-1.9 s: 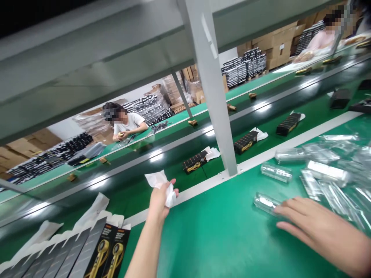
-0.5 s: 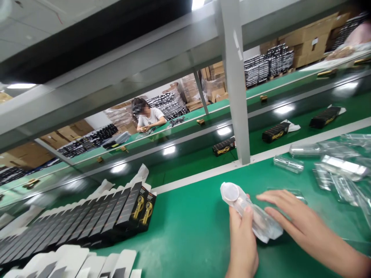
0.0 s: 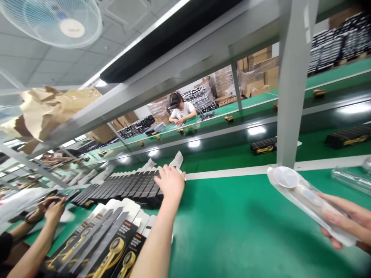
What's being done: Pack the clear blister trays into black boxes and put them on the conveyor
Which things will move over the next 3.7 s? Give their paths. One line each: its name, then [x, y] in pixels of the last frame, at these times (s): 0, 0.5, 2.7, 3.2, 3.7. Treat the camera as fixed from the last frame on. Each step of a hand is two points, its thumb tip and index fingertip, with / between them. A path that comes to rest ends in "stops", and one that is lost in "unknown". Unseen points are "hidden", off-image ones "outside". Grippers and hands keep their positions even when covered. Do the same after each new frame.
white-wrapped trimmer: [310, 203] [324, 216] hidden hidden hidden
clear blister tray: [314, 207] [331, 221] hidden hidden hidden
black product box: [172, 188] [240, 197] [245, 151] stops
clear blister tray: hidden hidden hidden [330, 206] outside
left hand: [187, 175]/[177, 168] [237, 205]/[227, 188] [209, 157]/[208, 156] unknown
right hand: [321, 206]/[309, 195] [341, 215]/[322, 208] unknown

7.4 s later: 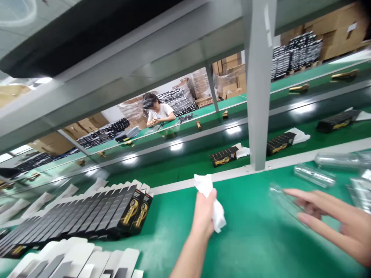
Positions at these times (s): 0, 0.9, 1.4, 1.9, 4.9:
white-wrapped trimmer: [210, 201] [276, 227] [287, 224] [298, 221] hidden
clear blister tray: hidden [281, 232] [293, 229] [305, 226] hidden
black product box: [129, 210] [129, 210] [129, 212] [237, 219] [243, 152]
left hand: [213, 185]/[212, 187] [285, 238]/[269, 215] [136, 201]/[126, 199] [234, 238]/[222, 210] unknown

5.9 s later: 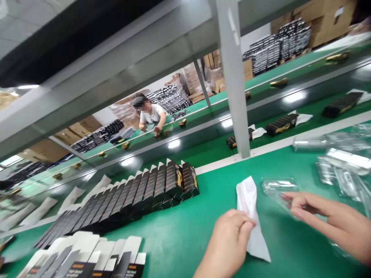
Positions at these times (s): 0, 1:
clear blister tray: [285, 200] [262, 204]
right hand: [293, 211]/[299, 219] [272, 207]/[264, 193]

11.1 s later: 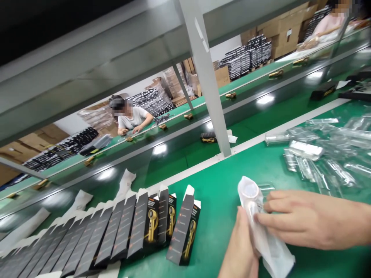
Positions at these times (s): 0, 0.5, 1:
white-wrapped trimmer: [264, 228] [248, 204] hidden
clear blister tray: [259, 219] [251, 209] hidden
black product box: [184, 228] [184, 228] [205, 214]
left hand: [242, 206]/[262, 199] [251, 208]/[244, 193] [200, 227]/[191, 212]

